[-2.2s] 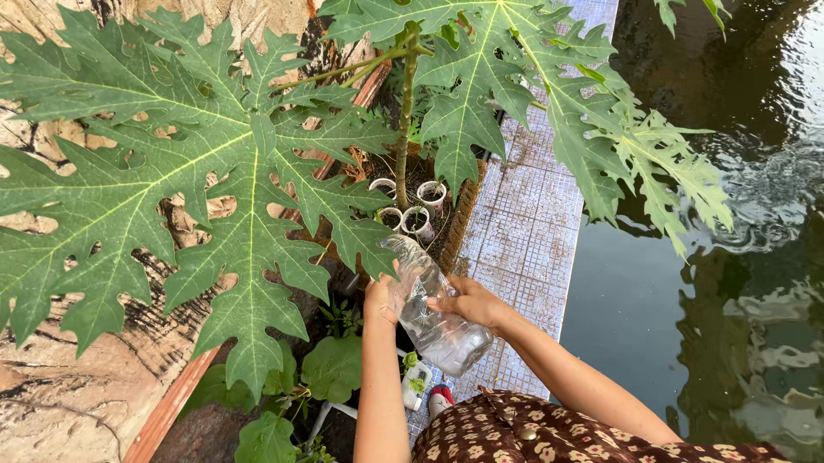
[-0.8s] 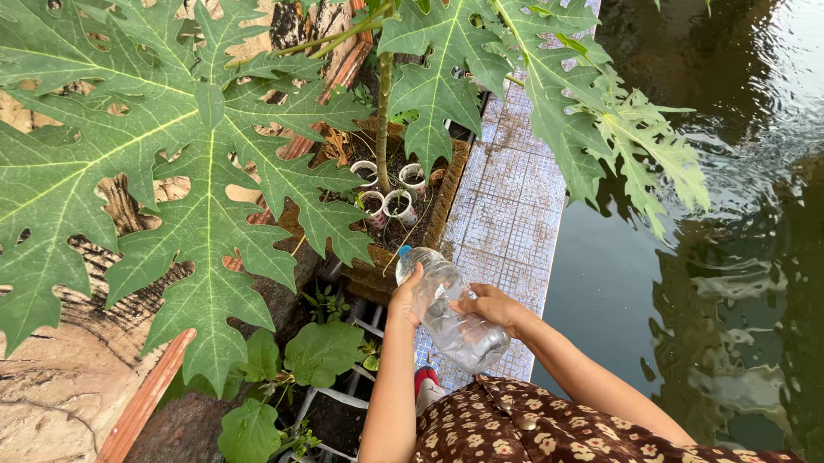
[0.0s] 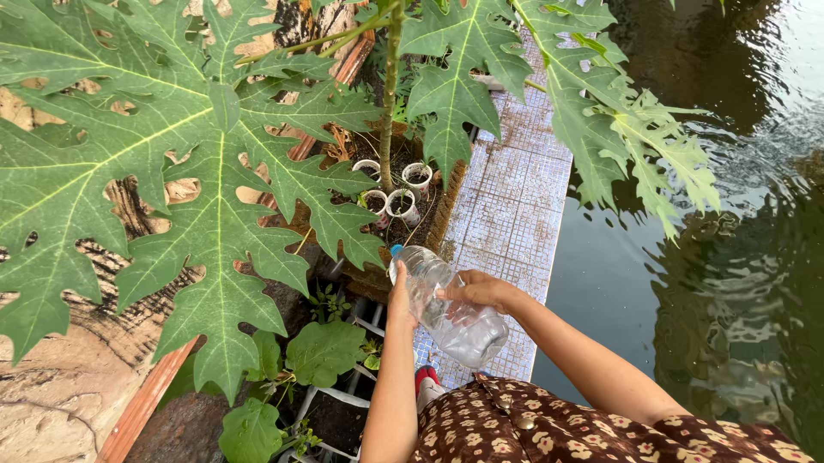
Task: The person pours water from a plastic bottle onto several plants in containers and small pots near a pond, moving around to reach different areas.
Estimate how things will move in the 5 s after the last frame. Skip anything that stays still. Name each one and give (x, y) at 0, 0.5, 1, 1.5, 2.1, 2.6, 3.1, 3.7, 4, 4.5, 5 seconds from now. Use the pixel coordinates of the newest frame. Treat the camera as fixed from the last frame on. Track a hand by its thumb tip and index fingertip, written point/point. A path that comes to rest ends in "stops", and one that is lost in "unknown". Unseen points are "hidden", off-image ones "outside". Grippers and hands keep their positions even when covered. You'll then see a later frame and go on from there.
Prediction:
clear plastic bottle with blue cap: (448, 306) (446, 302) (445, 304) (440, 293) (439, 290) (440, 294) (445, 292) (450, 295) stops
left hand: (396, 263)/(421, 270) (405, 263)/(416, 274) (394, 264)/(414, 275) (351, 217)/(373, 219) (350, 220)/(371, 221) (360, 236)/(385, 236) (383, 235)/(417, 230) (415, 238)/(423, 235) (421, 235)/(418, 231) (429, 241)/(424, 238) (420, 246)/(433, 247)
right hand: (440, 293)/(447, 291) (436, 285)/(446, 287) (435, 286)/(443, 289) (433, 284)/(442, 284) (435, 280)/(442, 281) (434, 285)/(440, 286) (445, 280)/(450, 283) (446, 310)/(472, 263) (442, 320)/(481, 263) (448, 316)/(479, 281) (449, 298)/(476, 289)

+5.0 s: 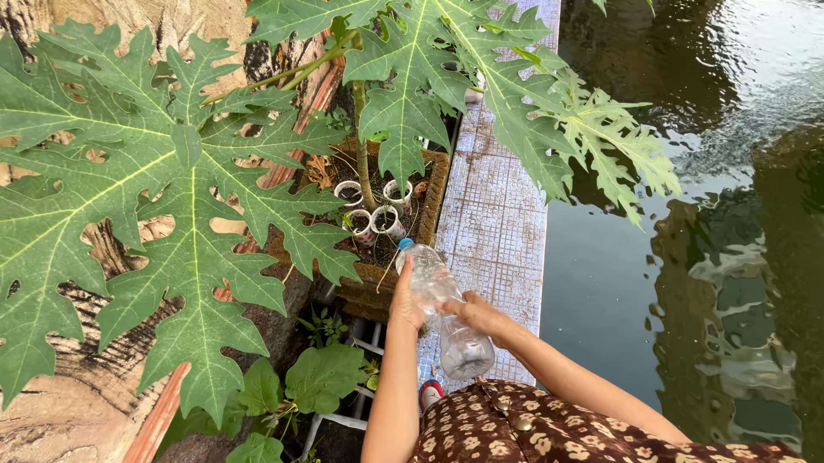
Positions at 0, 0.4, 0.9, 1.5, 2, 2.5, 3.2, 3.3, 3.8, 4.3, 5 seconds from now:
clear plastic bottle with blue cap: (444, 309) (445, 309) (444, 320) (444, 327) (443, 329) (444, 323) (443, 314) (443, 311) (446, 298) (446, 291) (441, 282)
left hand: (408, 258)/(422, 258) (414, 267)/(432, 266) (416, 268)/(429, 274) (418, 276)/(425, 285) (416, 277)/(425, 287) (420, 267)/(430, 280) (423, 258)/(432, 266) (423, 256)/(432, 264) (429, 244)/(439, 251) (426, 237)/(435, 248) (416, 224)/(428, 235)
right hand: (441, 307)/(467, 296) (447, 293)/(443, 311) (436, 312)/(462, 297) (437, 303)/(454, 314) (437, 304)/(453, 315) (440, 298)/(455, 308) (442, 289)/(456, 300) (442, 286)/(458, 297) (446, 274)/(461, 286) (446, 269)/(462, 280) (438, 256)/(452, 268)

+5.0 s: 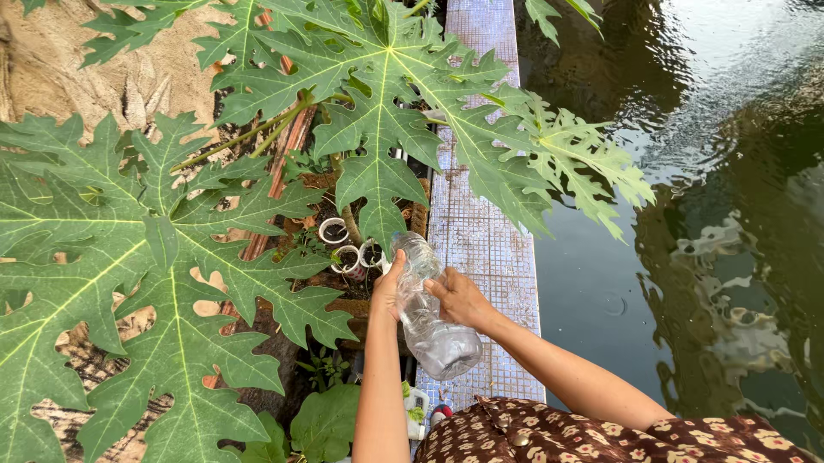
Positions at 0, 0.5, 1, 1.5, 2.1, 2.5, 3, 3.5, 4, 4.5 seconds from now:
clear plastic bottle with blue cap: (433, 306) (432, 305) (437, 304) (443, 305) (444, 305) (445, 307) (446, 313) (442, 323) (435, 328) (424, 338)
left hand: (400, 251)/(414, 259) (394, 249)/(408, 258) (408, 251)/(419, 260) (415, 251)/(425, 260) (415, 252)/(428, 260) (417, 254)/(428, 263) (417, 261)/(428, 269) (411, 272)/(422, 278) (401, 278)/(414, 284) (386, 290)/(401, 296)
right hand: (426, 282)/(442, 291) (422, 279)/(437, 289) (435, 282)/(450, 291) (441, 284)/(456, 292) (442, 284)/(456, 293) (444, 284)/(457, 294) (444, 291)/(458, 299) (438, 302)/(455, 310) (431, 308)/(447, 317) (417, 318)/(435, 325)

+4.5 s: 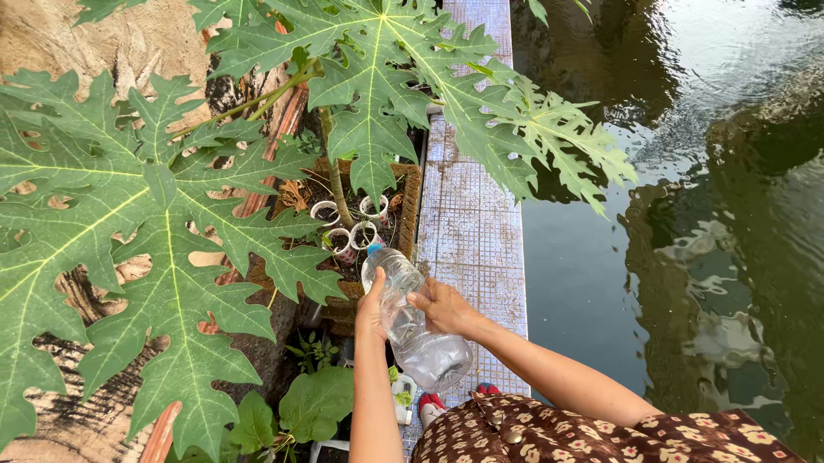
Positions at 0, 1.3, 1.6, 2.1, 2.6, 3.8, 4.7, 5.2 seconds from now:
clear plastic bottle with blue cap: (415, 318) (408, 319) (407, 312) (393, 321) (389, 323) (404, 318) (443, 278) (461, 228)
left hand: (379, 270)/(393, 278) (359, 282)/(374, 284) (354, 278)/(374, 277) (347, 287)/(362, 282) (340, 291)/(359, 291) (356, 284)/(372, 285) (390, 233)/(395, 229) (406, 172)/(406, 169)
right hand: (409, 296)/(426, 304) (394, 304)/(410, 302) (391, 322)/(410, 289) (376, 321)/(396, 298) (370, 309)/(392, 303) (388, 303)/(405, 298) (441, 267)/(448, 254) (468, 217)/(475, 180)

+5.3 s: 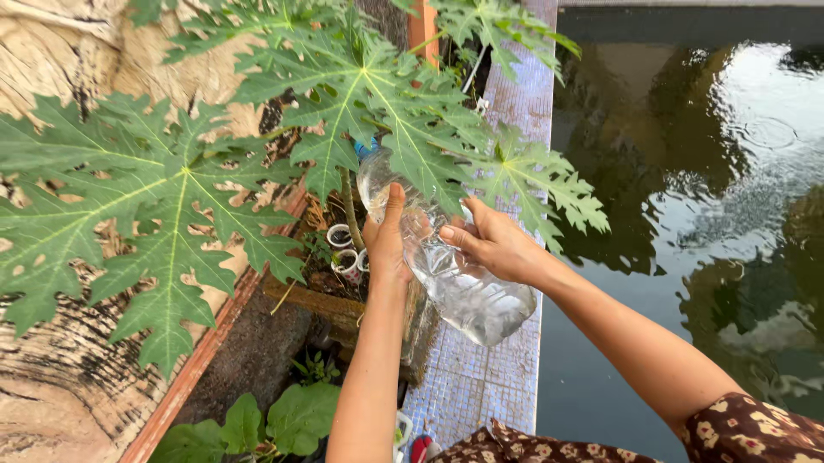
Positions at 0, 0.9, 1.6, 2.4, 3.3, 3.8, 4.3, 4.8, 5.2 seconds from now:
clear plastic bottle with blue cap: (442, 248) (591, 139) outside outside outside outside outside outside outside
left hand: (395, 187)/(400, 187) (507, 123)/(514, 111) outside (428, 9)/outside (438, 0)/outside outside outside (458, 1)/outside (464, 3)/outside
right hand: (441, 232)/(460, 203) (573, 136)/(581, 87) outside outside outside outside outside outside outside

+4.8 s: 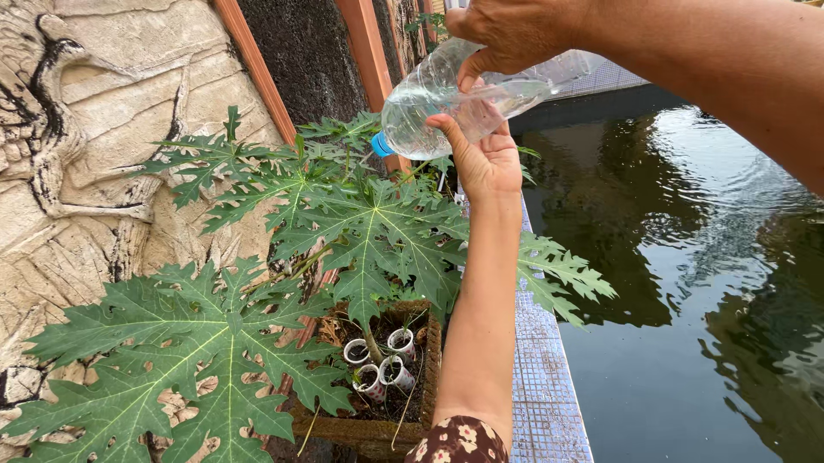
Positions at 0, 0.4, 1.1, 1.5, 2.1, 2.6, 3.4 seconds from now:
clear plastic bottle with blue cap: (476, 93) (482, 94) (490, 109) (484, 100) (486, 79) (452, 95) (425, 105)
left hand: (430, 119)/(460, 93) (435, 120)/(468, 93) (437, 135)/(468, 107) (433, 123)/(465, 98) (432, 100)/(467, 80) (404, 118)/(439, 91) (370, 123)/(401, 99)
right hand: (464, 94)/(481, 26) (471, 97)/(490, 33) (470, 108)/(491, 43) (470, 95)/(491, 39) (463, 70)/(508, 27) (438, 91)/(470, 32) (404, 93)/(439, 35)

